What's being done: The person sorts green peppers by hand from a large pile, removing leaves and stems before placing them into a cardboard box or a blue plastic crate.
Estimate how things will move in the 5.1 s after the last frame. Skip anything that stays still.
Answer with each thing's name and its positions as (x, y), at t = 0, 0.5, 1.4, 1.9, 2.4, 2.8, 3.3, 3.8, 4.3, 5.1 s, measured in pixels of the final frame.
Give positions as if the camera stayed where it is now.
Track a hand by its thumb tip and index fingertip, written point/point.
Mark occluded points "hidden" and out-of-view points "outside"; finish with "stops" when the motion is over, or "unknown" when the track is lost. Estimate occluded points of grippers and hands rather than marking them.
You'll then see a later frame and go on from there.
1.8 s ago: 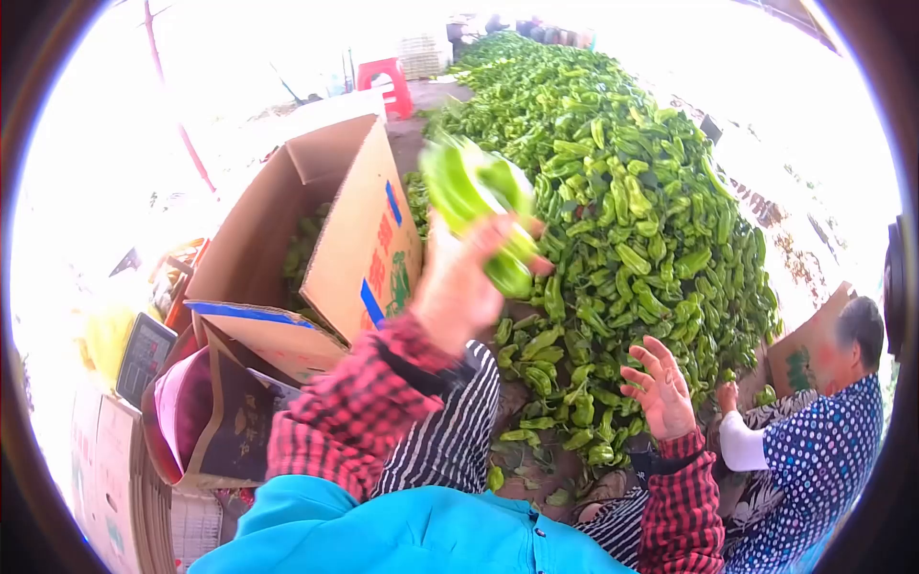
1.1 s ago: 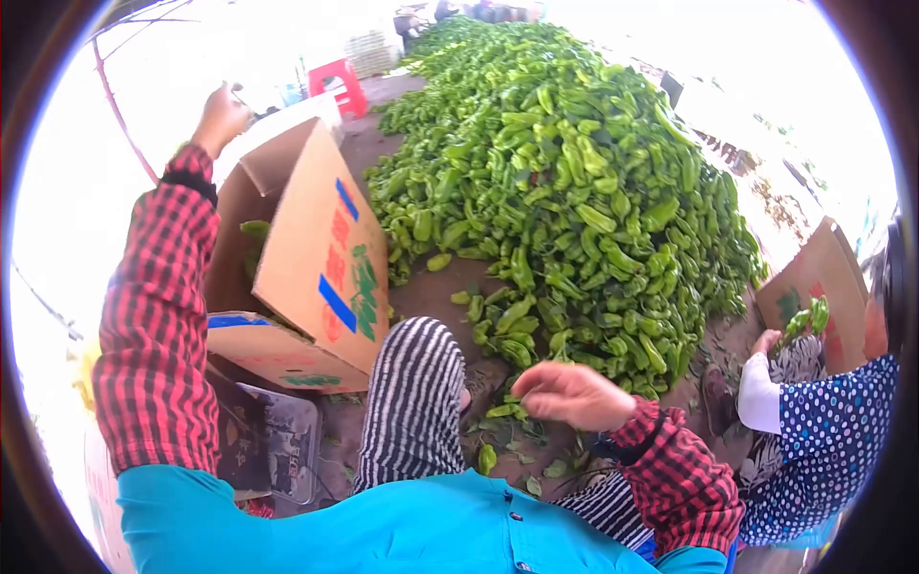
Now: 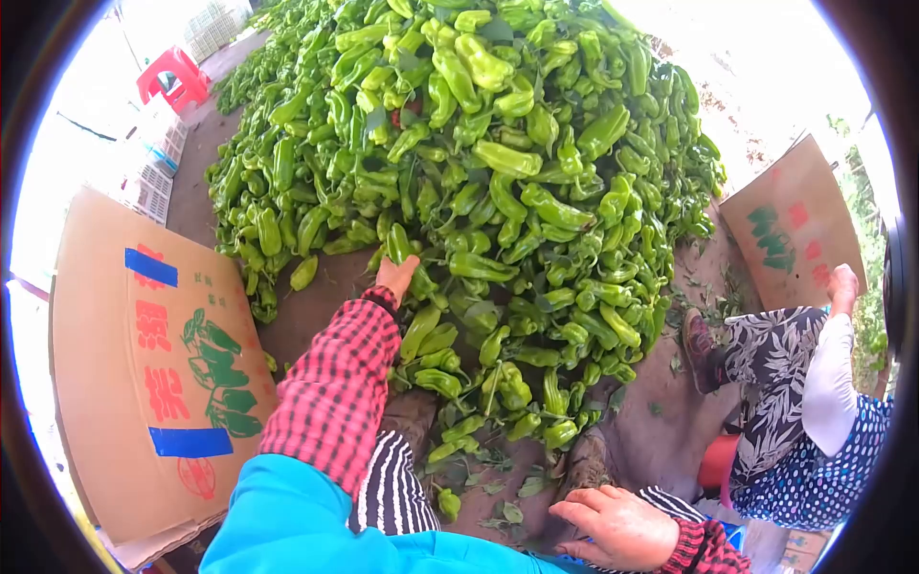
long straight green pepper: (401, 250) (472, 355) (605, 422) (584, 439) outside (744, 457) (785, 408) (786, 426) (775, 416) (754, 416)
slim green pepper: (556, 210) (556, 210) (545, 229) (538, 241) (764, 556) hidden hidden hidden hidden hidden
small curled green pepper: hidden hidden hidden hidden hidden hidden hidden (498, 316) (528, 295) hidden
left hand: (412, 256)/(402, 259) (463, 370)/(496, 346) (542, 218)/(565, 198) (555, 276)/(538, 249) (723, 557)/(755, 533) (543, 369)/(546, 363) (521, 302)/(532, 289) (488, 335)/(509, 306) (522, 283)/(544, 267) (499, 283)/(509, 256)
right hand: (572, 547)/(564, 507) (552, 491)/(566, 431) (608, 461)/(589, 437) (581, 514)/(573, 454) outside (706, 531)/(708, 464) (799, 438)/(758, 385) (798, 453)/(758, 404) (789, 447)/(746, 398) (770, 443)/(722, 403)

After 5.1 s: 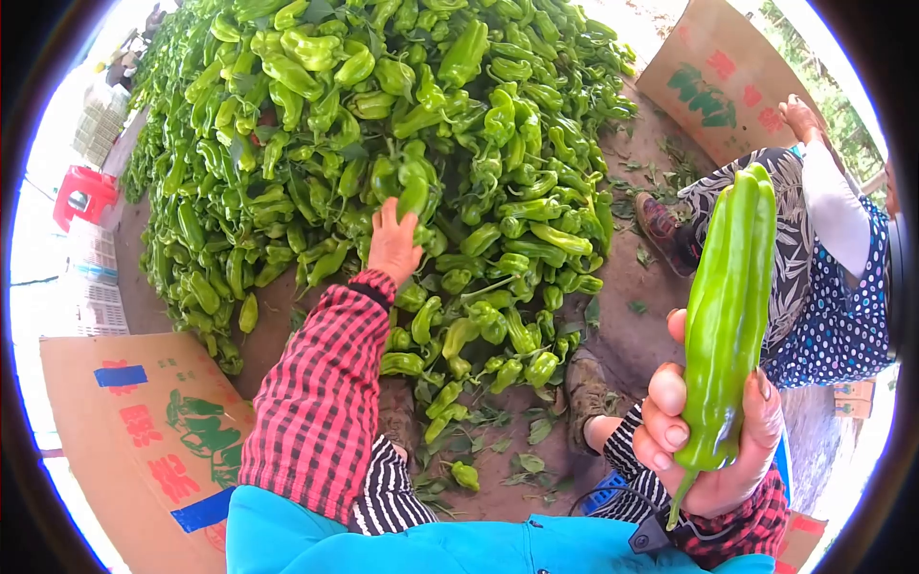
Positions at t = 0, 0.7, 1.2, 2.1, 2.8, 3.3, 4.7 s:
long straight green pepper: (727, 319) (695, 306) (699, 309) (460, 478) outside hidden hidden
plump green pepper: hidden (369, 176) (358, 178) (422, 407) outside hidden hidden
left hand: (416, 248)/(414, 218) (400, 196)/(370, 184) (382, 196)/(371, 185) outside/(491, 393) outside/(421, 538) unknown
right hand: (760, 353)/(675, 311) (733, 340)/(649, 304) (736, 348)/(655, 308) (489, 515)/(583, 440) outside outside/(533, 540) (813, 331)/(776, 258)

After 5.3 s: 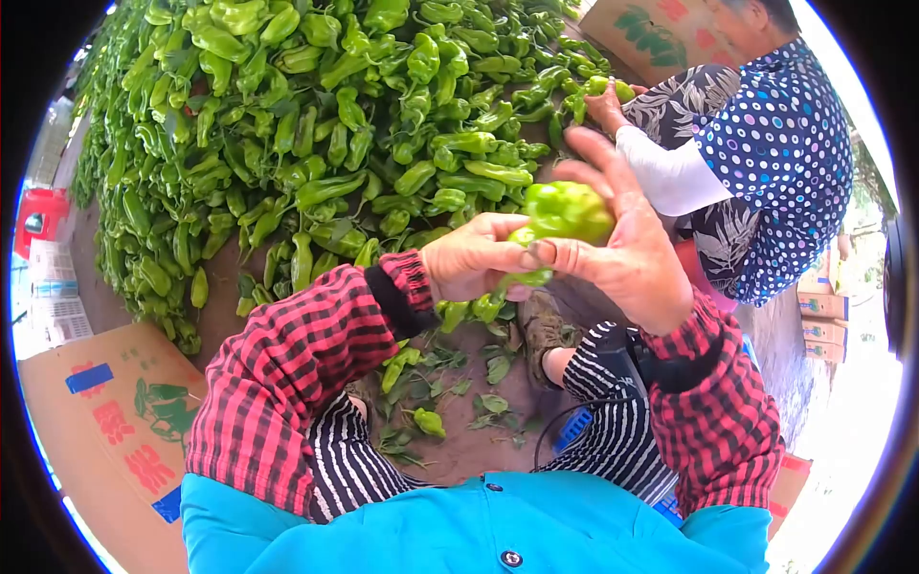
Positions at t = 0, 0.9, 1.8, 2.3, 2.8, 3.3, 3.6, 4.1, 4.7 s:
bunch of long-stemmed green peppers: (563, 218) (640, 224) (698, 205) (741, 228) (746, 223) (647, 260) (618, 267) (621, 303) hidden
wrinkled green pepper: hidden hidden hidden hidden (510, 223) (545, 211) (568, 232) (442, 172) hidden
left hand: (536, 252)/(563, 238) (448, 275)/(459, 248) (536, 152)/(548, 184) (502, 234)/(515, 217) (505, 241)/(501, 214) (545, 254)/(541, 202) (557, 276)/(564, 223) (472, 216)/(475, 194) (453, 214)/(462, 192)
right hand: (546, 242)/(572, 148) (622, 210)/(614, 165) (756, 171)/(715, 143) (791, 225)/(772, 170) (767, 219)/(774, 164) (629, 257)/(631, 167) (589, 264)/(577, 194) (613, 278)/(631, 181) (452, 233)/(496, 148)

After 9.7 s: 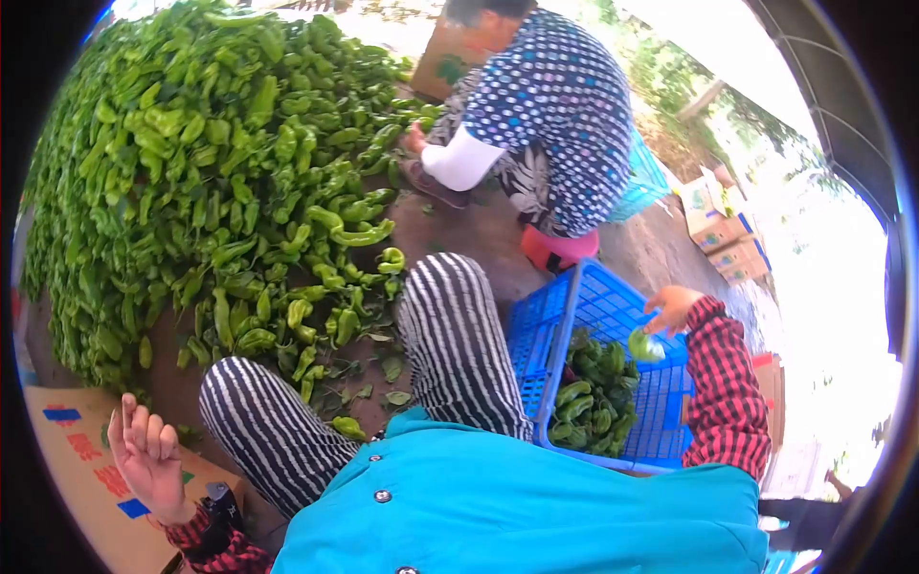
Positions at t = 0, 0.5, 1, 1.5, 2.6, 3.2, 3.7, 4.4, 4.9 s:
large bunch of green peppers: hidden hidden hidden (227, 270) (244, 315) (238, 316) (235, 329) (236, 335) (242, 323)
bent green pepper: hidden hidden (301, 282) (313, 271) (220, 238) stops
left hand: (112, 410)/(125, 395) (111, 256)/(125, 247) (259, 289)/(262, 276) (231, 285)/(217, 265) (247, 305)/(254, 304) (231, 314)/(245, 298) (225, 325)/(245, 312) (230, 331)/(243, 323) (242, 317)/(255, 312)
right hand: (647, 333)/(649, 314) (350, 190)/(318, 155) (311, 266)/(311, 264) (326, 298)/(327, 288) (262, 320)/(257, 306) (261, 300)/(261, 288) (316, 241)/(326, 224) (305, 242)/(312, 238) (249, 333)/(248, 308)

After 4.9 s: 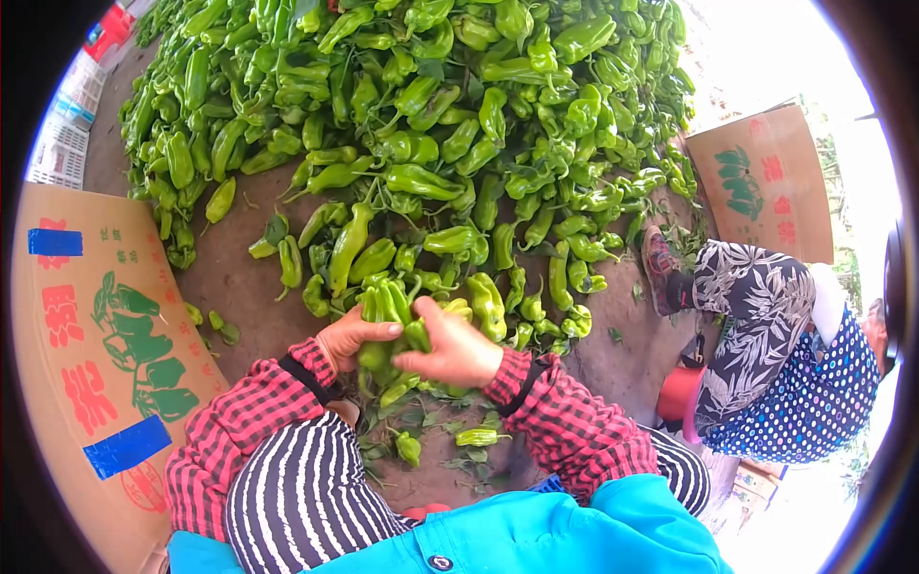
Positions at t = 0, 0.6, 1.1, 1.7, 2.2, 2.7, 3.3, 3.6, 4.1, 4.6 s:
large bunch of green peppers: (391, 327) (372, 332) (363, 319) (341, 315) (344, 303) (338, 301) (303, 306) (295, 306) (227, 316) hidden
few green peppers: hidden (452, 240) (434, 250) (505, 265) (389, 369) (338, 412) hidden hidden hidden hidden
small bunch of green peppers: hidden hidden hidden hidden hidden hidden (419, 216) (434, 209) (553, 269) (531, 391)
left hand: (398, 329)/(412, 309) (338, 315)/(408, 304) (329, 303)/(393, 289) (315, 299)/(375, 279) (312, 287)/(374, 277) (276, 293)/(376, 273) (240, 305)/(328, 270) (231, 308)/(318, 267) (149, 328)/(245, 245) unknown
right hand: (397, 362)/(411, 311) (468, 236)/(486, 225) (447, 262)/(460, 258) (532, 274)/(481, 268) (410, 376)/(391, 343) (348, 425)/(327, 362) (424, 221)/(449, 170) (449, 222)/(442, 212) (586, 286)/(533, 289) (579, 387)/(490, 376)

